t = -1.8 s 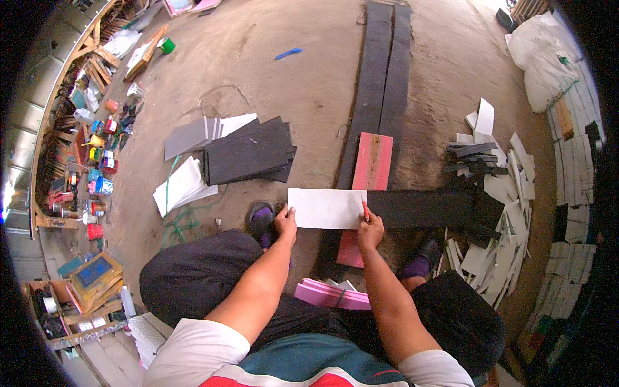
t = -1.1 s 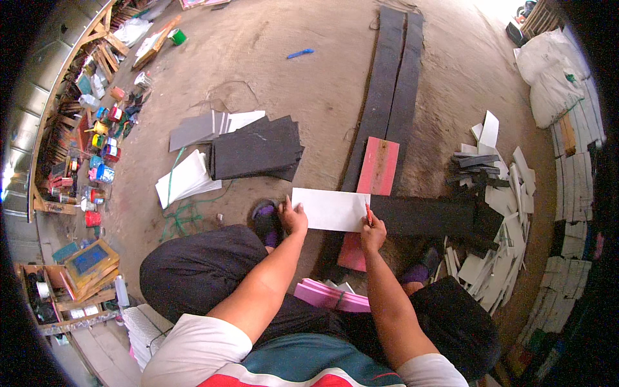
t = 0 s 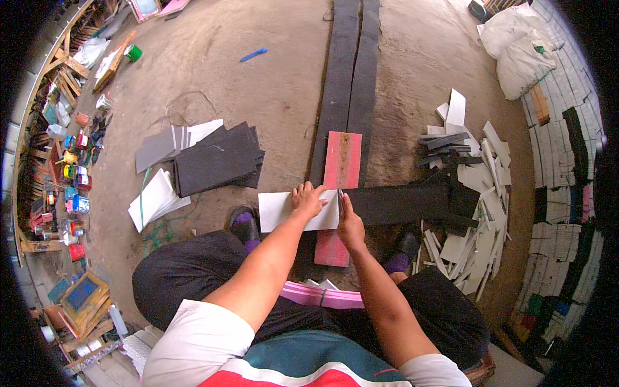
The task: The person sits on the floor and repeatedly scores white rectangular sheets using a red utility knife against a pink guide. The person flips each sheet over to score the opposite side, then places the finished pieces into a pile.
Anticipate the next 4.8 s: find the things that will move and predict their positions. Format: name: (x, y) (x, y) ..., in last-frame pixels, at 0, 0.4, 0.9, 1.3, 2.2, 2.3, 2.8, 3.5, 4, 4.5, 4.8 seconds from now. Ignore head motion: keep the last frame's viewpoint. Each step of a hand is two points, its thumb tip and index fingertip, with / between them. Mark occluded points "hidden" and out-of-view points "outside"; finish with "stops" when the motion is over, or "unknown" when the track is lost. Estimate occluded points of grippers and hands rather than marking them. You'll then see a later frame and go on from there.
red utility knife: (341, 201) (340, 198) (338, 202) (340, 220) (342, 202) (341, 199) (338, 196) (339, 232) (345, 232) (344, 203) (343, 206)
right hand: (343, 212)/(346, 195) (340, 211)/(342, 192) (341, 217)/(341, 197) (340, 236)/(343, 218) (346, 223)/(346, 199) (343, 216)/(345, 193) (337, 213)/(341, 193) (342, 247)/(342, 227) (351, 241)/(347, 229) (347, 214)/(353, 197) (343, 215)/(344, 204)

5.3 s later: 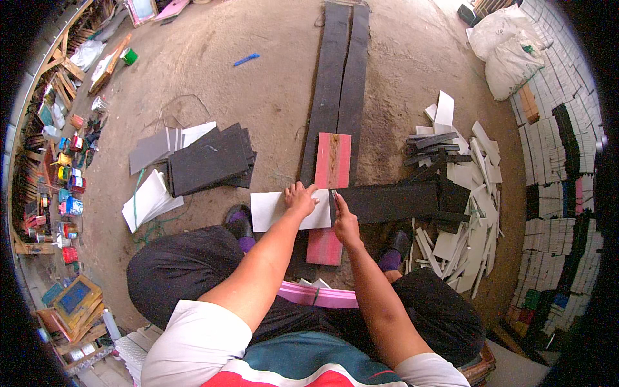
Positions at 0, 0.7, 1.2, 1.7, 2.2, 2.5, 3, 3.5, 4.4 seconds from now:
red utility knife: (335, 197) (330, 206) (331, 234) (333, 197) (329, 194) (329, 195) (330, 221) (337, 233) (330, 195)
right hand: (336, 216)/(341, 193) (332, 226)/(333, 205) (335, 254)/(335, 232) (337, 220)/(336, 194) (329, 209)/(332, 190) (330, 208)/(332, 193) (331, 236)/(334, 218) (342, 245)/(339, 226) (333, 213)/(333, 192)

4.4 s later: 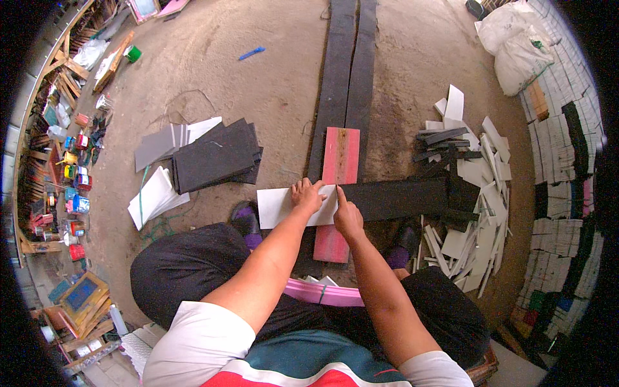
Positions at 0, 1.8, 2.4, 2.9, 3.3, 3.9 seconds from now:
red utility knife: (338, 191) (353, 209) (336, 190) (334, 194) (338, 210) (369, 206)
right hand: (340, 209)/(340, 187) (353, 220)/(356, 206) (344, 209)/(340, 187) (337, 206)/(338, 189) (341, 227)/(341, 208) (358, 218)/(365, 213)

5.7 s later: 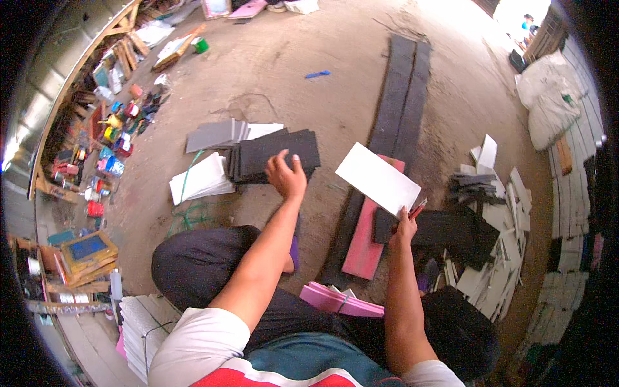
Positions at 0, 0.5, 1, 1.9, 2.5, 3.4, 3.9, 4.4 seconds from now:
white rectangular sheet: (378, 180) (403, 215) (401, 211) (370, 217) (364, 215) (343, 216) stops
red utility knife: (418, 209) (432, 240) (429, 242) (410, 227) (398, 225) (373, 220) stops
long black foam strip: (427, 229) (419, 231) (425, 226) (421, 227) (416, 224) (401, 218) stops
left hand: (295, 157)/(285, 151) (368, 232)/(365, 229) (370, 226)/(364, 221) (330, 208)/(328, 201) (331, 212)/(327, 206) (309, 218)/(306, 212) (306, 217)/(300, 210) (353, 208)/(351, 198)
right hand: (404, 206)/(403, 210) (421, 238)/(421, 240) (416, 236)/(415, 238) (400, 231)/(403, 226) (392, 231)/(399, 221) (373, 229)/(383, 220) stops

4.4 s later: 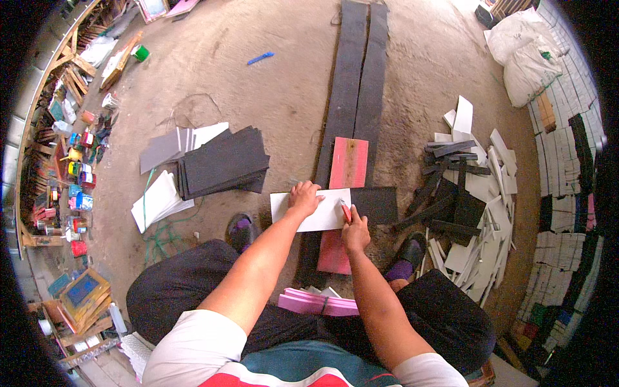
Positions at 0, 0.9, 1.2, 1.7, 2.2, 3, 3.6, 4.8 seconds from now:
red utility knife: (345, 211) (354, 198) (352, 196) (353, 213) (355, 234) (351, 196) (353, 223) (352, 196)
right hand: (347, 221)/(354, 206) (357, 209)/(359, 197) (356, 209)/(354, 192) (355, 231)/(356, 211) (356, 252)/(356, 232) (355, 212)/(354, 190) (354, 243)/(357, 221) (356, 212)/(355, 191)

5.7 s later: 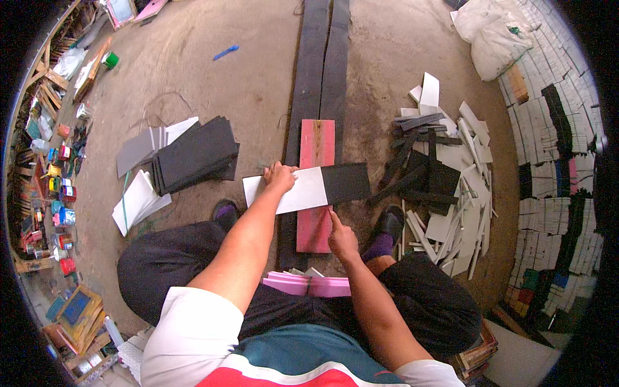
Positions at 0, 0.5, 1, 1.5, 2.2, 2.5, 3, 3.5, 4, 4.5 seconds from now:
red utility knife: (330, 212) (325, 176) (323, 174) (328, 208) (319, 205) (317, 208) (322, 205) (322, 174) (319, 172) (326, 193)
left hand: (296, 178)/(297, 169) (295, 178)/(296, 169) (296, 179)/(297, 172) (296, 178)/(297, 169) (297, 179)/(297, 169) (296, 180)/(295, 172) (310, 178)/(291, 172) stops
right hand: (336, 233)/(333, 211) (331, 196)/(329, 172) (325, 189)/(325, 169) (332, 226)/(331, 205) (320, 216)/(325, 200) (320, 218)/(322, 204) (326, 215)/(327, 202) (331, 190)/(327, 171) (323, 183)/(322, 168) (328, 209)/(329, 192)

